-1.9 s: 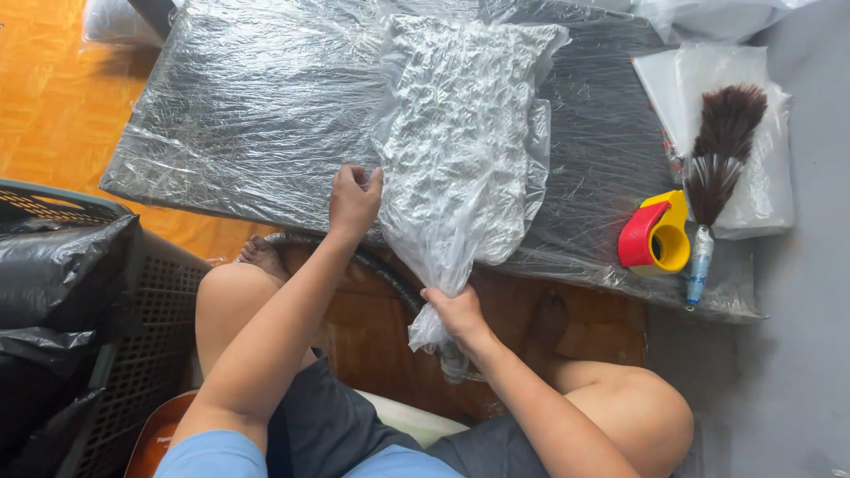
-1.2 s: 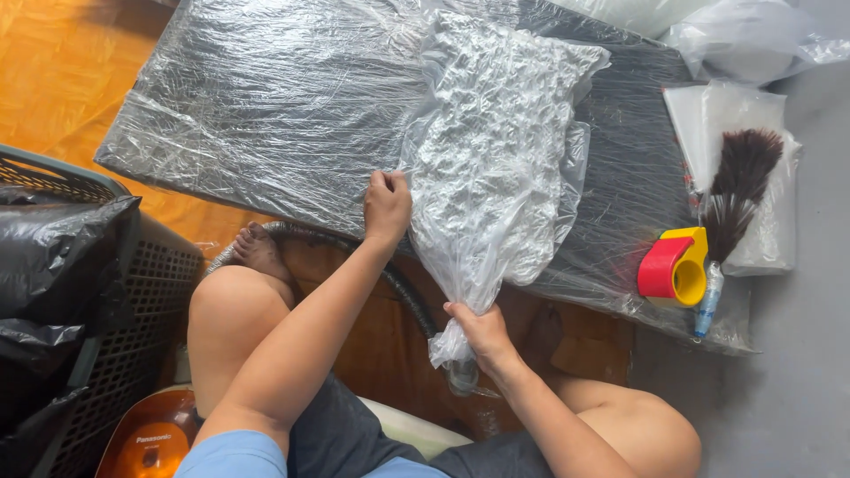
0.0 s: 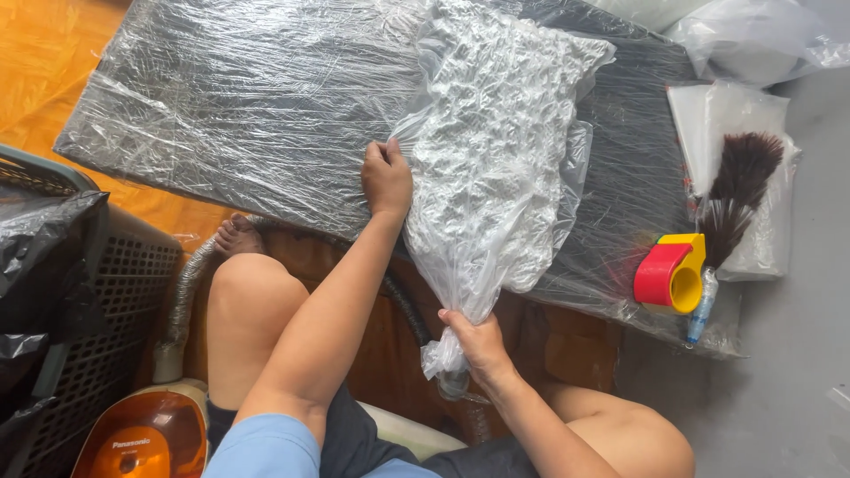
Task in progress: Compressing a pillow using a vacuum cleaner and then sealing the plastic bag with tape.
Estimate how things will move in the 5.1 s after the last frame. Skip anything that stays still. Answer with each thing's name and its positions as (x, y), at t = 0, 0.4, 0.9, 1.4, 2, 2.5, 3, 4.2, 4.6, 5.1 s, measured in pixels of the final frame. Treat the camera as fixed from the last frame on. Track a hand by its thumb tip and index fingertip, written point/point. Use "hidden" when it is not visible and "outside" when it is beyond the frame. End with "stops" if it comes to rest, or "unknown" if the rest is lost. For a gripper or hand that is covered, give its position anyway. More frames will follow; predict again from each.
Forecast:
white pillow in clear plastic bag: (497, 146) (494, 148) (505, 148) (499, 154) (495, 153) (493, 154) (492, 155) (492, 155) (495, 153) (531, 136)
vacuum hose with grey nozzle: (452, 381) (460, 369) (489, 360) (471, 372) (457, 359) (448, 354) (443, 353) (439, 348) (451, 357) (668, 472)
left hand: (392, 141)/(395, 153) (418, 108)/(410, 78) (493, 138)/(474, 96) (527, 192)/(508, 131) (527, 193)/(507, 131) (528, 193)/(507, 131) (528, 194)/(506, 131) (528, 192)/(506, 130) (521, 173)/(498, 123) (443, 276)/(451, 286)
right hand: (433, 310)/(452, 303) (442, 312)/(444, 302) (444, 313)/(446, 307) (440, 320)/(446, 313) (440, 319)/(441, 316) (438, 317)/(440, 313) (437, 317)/(439, 311) (442, 316)/(450, 316) (442, 315)/(447, 320) (462, 286)/(469, 298)

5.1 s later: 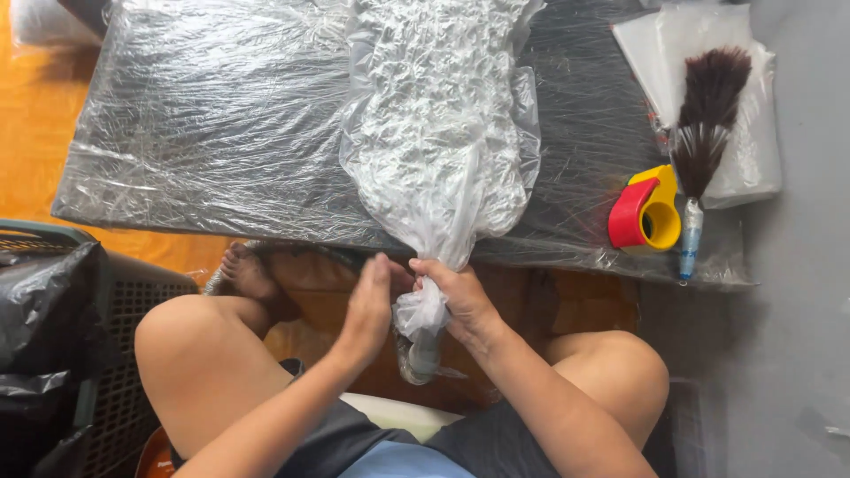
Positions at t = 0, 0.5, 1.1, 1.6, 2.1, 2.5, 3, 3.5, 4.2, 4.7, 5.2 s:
white pillow in clear plastic bag: (441, 109) (443, 125) (439, 122) (449, 109) (442, 112) (440, 105) (433, 106) (450, 101) (427, 167) (452, 116) (453, 106)
vacuum hose with grey nozzle: (422, 356) (411, 345) (411, 322) (329, 337) (381, 308) (440, 287) (537, 297) stops
left hand: (384, 257)/(406, 268) (378, 314)/(409, 292) (420, 343)/(413, 325) (316, 353)/(346, 348) (349, 300)/(370, 299) (424, 272)/(422, 274) (429, 273)/(436, 271) (152, 428)/(166, 425) outside outside (282, 233)/(273, 230)
right hand: (411, 265)/(421, 274) (396, 255)/(402, 257) (399, 223)/(402, 236) (430, 210)/(431, 237) (427, 247)/(446, 253) (445, 244)/(451, 255) (445, 246)/(453, 252) (460, 233)/(470, 240) (467, 238)/(473, 236) (464, 246)/(462, 246) (457, 235)/(458, 245)

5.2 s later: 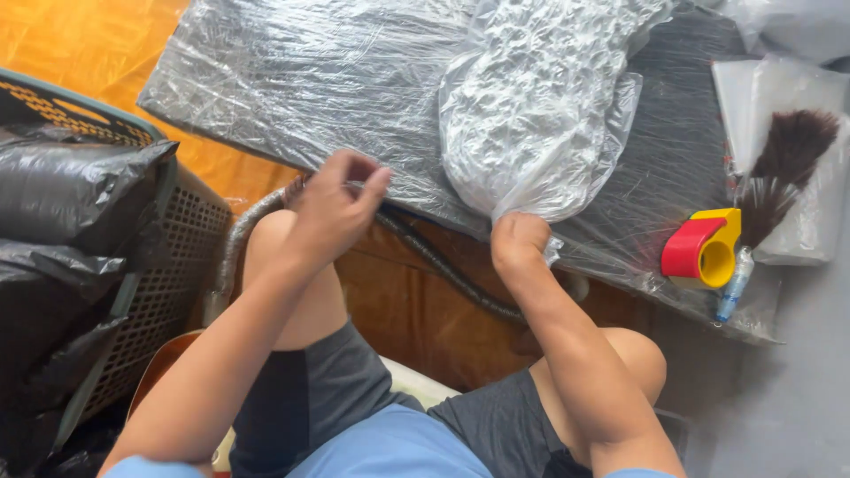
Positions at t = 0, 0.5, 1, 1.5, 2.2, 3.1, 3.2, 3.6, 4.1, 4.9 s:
white pillow in clear plastic bag: (545, 100) (547, 100) (549, 60) (492, 66) (495, 82) (507, 56) (499, 73) (502, 76) (501, 81) (514, 70)
left hand: (383, 177)/(369, 173) (518, 106)/(468, 125) (559, 93)/(515, 62) (524, 198)/(563, 150) (458, 124)/(412, 128) (535, 199)/(541, 128) (529, 208)/(539, 144) (506, 212)/(533, 156) (451, 175)/(446, 201) (495, 193)/(478, 212)
right hand: (511, 225)/(509, 235) (518, 238)/(514, 252) (510, 217)/(511, 230) (467, 204)/(477, 215) (514, 234)/(514, 245) (486, 208)/(484, 218) (484, 218)/(481, 231) (473, 229)/(481, 244) (483, 212)/(485, 231) (484, 194)/(485, 220)

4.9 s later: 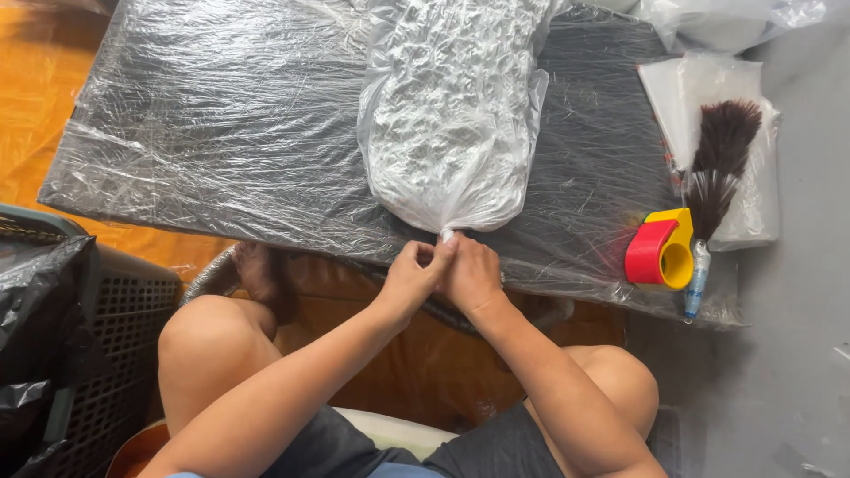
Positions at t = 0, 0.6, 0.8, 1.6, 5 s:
left hand: (453, 235)/(439, 251) (454, 232)/(453, 240) (452, 231)/(452, 241) (445, 243)/(442, 246) unknown
right hand: (442, 237)/(448, 260) (434, 260)/(454, 255) (443, 260)/(446, 247) (455, 257)/(457, 251) outside

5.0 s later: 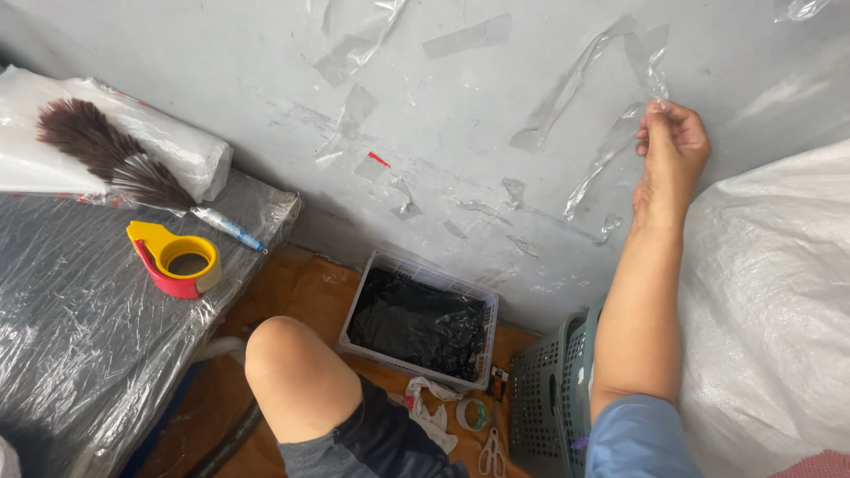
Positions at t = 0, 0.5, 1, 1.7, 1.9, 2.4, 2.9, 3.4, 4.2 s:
strip of clear tape: (651, 73) (651, 77) (563, 135) outside outside outside outside outside outside
right hand: (654, 113)/(657, 108) (653, 99)/(652, 98) (580, 166)/(577, 172) outside outside outside outside outside outside

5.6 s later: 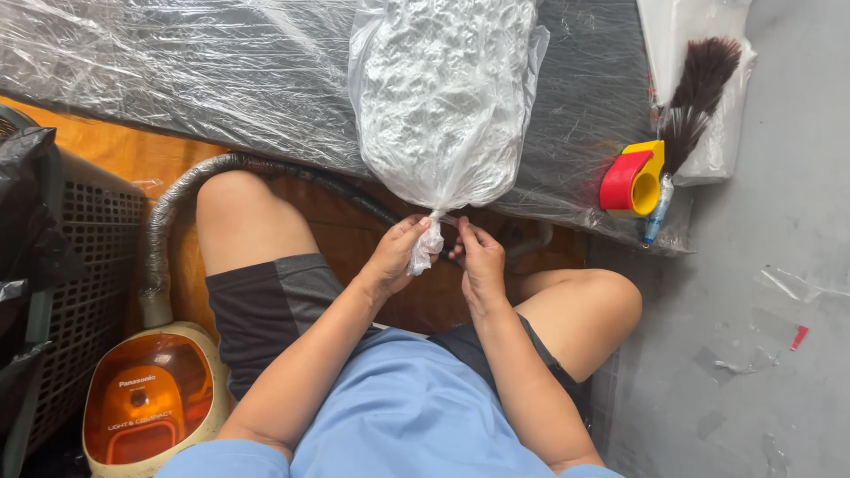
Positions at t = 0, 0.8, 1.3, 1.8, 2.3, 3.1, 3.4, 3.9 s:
white pillow in clear plastic bag: (442, 86) (443, 84) (444, 80) (449, 69) (449, 72) (456, 60) (459, 51) (482, 57)
left hand: (430, 218)/(437, 223) (431, 224)/(433, 224) (416, 219)/(433, 219) (431, 227)/(433, 219) (429, 222)/(435, 212) (432, 222)/(433, 216) (433, 212)/(425, 209) (454, 188)/(453, 180)
right hand: (460, 218)/(454, 222) (429, 216)/(427, 216) (406, 232)/(407, 217) (421, 226)/(418, 216) (440, 229)/(437, 221) (447, 221)/(441, 206) (451, 221)/(448, 201) (459, 199)/(466, 198)

